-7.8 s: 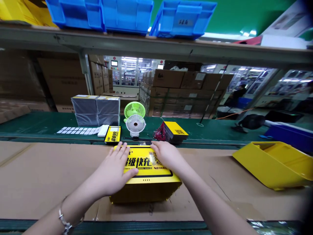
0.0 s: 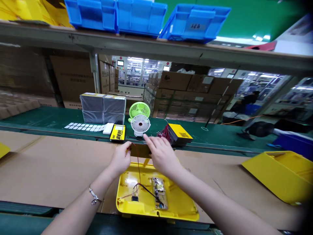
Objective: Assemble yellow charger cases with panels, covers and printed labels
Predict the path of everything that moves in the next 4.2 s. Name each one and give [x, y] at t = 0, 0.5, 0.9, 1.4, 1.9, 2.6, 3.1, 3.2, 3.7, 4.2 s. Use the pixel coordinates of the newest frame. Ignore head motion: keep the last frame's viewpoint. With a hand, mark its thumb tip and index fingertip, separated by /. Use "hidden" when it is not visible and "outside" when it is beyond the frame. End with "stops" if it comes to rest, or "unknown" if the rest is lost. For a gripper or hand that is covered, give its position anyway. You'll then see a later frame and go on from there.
yellow charger case: [154, 189] [159, 194] [160, 196] [161, 197] [168, 204] [152, 174] [150, 170] [150, 170] [150, 170] [149, 177]
yellow QR code panel with wire: [146, 150] [147, 160] [150, 162] [149, 163] [151, 161] [149, 157] [149, 158] [149, 158] [149, 158] hidden
printed yellow and black label: [118, 133] [118, 133] [118, 133] [118, 133] [118, 133] [118, 133] [121, 129] [120, 130] [119, 134] [147, 157]
left hand: [130, 151]/[136, 148] [130, 154]/[137, 148] [134, 154]/[134, 158] [126, 157]/[131, 157] [128, 158]/[134, 159] [136, 162]/[134, 144] [128, 132]/[127, 133] [125, 136]/[123, 131] [111, 138]/[114, 135] [130, 136]/[124, 121]
right hand: [153, 152]/[146, 137] [148, 157]/[153, 157] [135, 163]/[144, 165] [150, 168]/[143, 170] [170, 157]/[167, 157] [161, 166]/[162, 145] [162, 147]/[157, 145] [163, 147]/[157, 145] [159, 149]/[157, 145] [166, 147]/[163, 143]

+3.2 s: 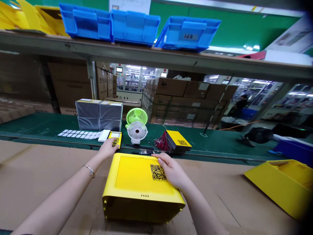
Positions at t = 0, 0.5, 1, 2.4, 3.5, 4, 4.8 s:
yellow charger case: [143, 189] [143, 188] [142, 196] [144, 197] stops
yellow QR code panel with wire: [144, 171] [144, 171] hidden [138, 182] [138, 182] [138, 182] hidden
printed yellow and black label: [115, 138] [113, 143] [138, 176] outside [108, 173] [117, 185] [142, 175]
white backing sheet with blue print: hidden hidden [139, 175] outside hidden hidden hidden
left hand: [119, 145]/[118, 139] [105, 147]/[108, 144] [119, 150]/[115, 131] [148, 219]/[158, 191] [90, 147]/[117, 140] [98, 153]/[125, 145] [136, 197]/[139, 164]
right hand: [159, 158]/[153, 156] [155, 161]/[153, 156] [162, 160]/[159, 154] [160, 192]/[159, 185] unknown

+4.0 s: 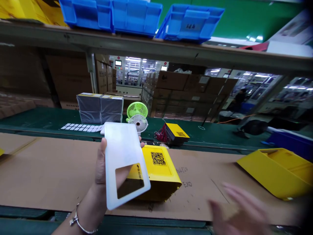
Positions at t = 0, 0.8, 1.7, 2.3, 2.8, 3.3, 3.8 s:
printed yellow and black label: [125, 163] [145, 158] [147, 158] [146, 159] stops
left hand: [107, 137]/[130, 132] [140, 176]/[141, 150] [145, 177]/[146, 152] [128, 171]/[128, 144] [146, 169]/[139, 146] [138, 167]/[136, 145] [132, 167]/[132, 144]
right hand: [204, 198]/[223, 187] [166, 171]/[164, 158] [171, 173]/[168, 161] [169, 176]/[166, 146] [152, 156]/[154, 141] [158, 161]/[164, 144] [162, 169]/[162, 147]

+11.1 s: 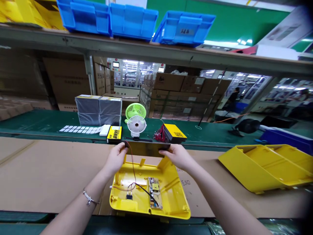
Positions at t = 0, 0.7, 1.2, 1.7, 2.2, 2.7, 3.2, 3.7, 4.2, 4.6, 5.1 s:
yellow charger case: [149, 189] [156, 191] [155, 191] [155, 192] [157, 194] [144, 174] [145, 173] [146, 172] [146, 173] [149, 175] [139, 171]
yellow QR code panel with wire: [146, 149] [144, 159] [143, 163] [145, 162] [147, 156] [145, 158] [145, 159] [145, 158] [144, 159] [149, 157] [141, 158]
printed yellow and black label: [114, 133] [114, 133] [114, 133] [114, 133] [114, 133] [114, 133] [114, 133] [114, 133] [116, 122] [129, 185] [142, 196]
left hand: [129, 148]/[131, 146] [128, 155]/[135, 152] [129, 152]/[130, 157] [123, 158]/[127, 157] [123, 155]/[128, 155] [127, 181]/[132, 161] [132, 142]/[129, 147] [119, 142]/[116, 135] [108, 130]/[107, 128] [135, 155]/[132, 139] [146, 178]/[157, 173]
right hand: [161, 151]/[159, 151] [146, 156]/[145, 156] [135, 159]/[141, 157] [144, 170]/[132, 171] [168, 155]/[168, 157] [164, 176]/[163, 171] [152, 152]/[153, 146] [155, 145]/[153, 149] [153, 147]/[153, 148] [159, 145]/[156, 144] [154, 161]/[153, 162]

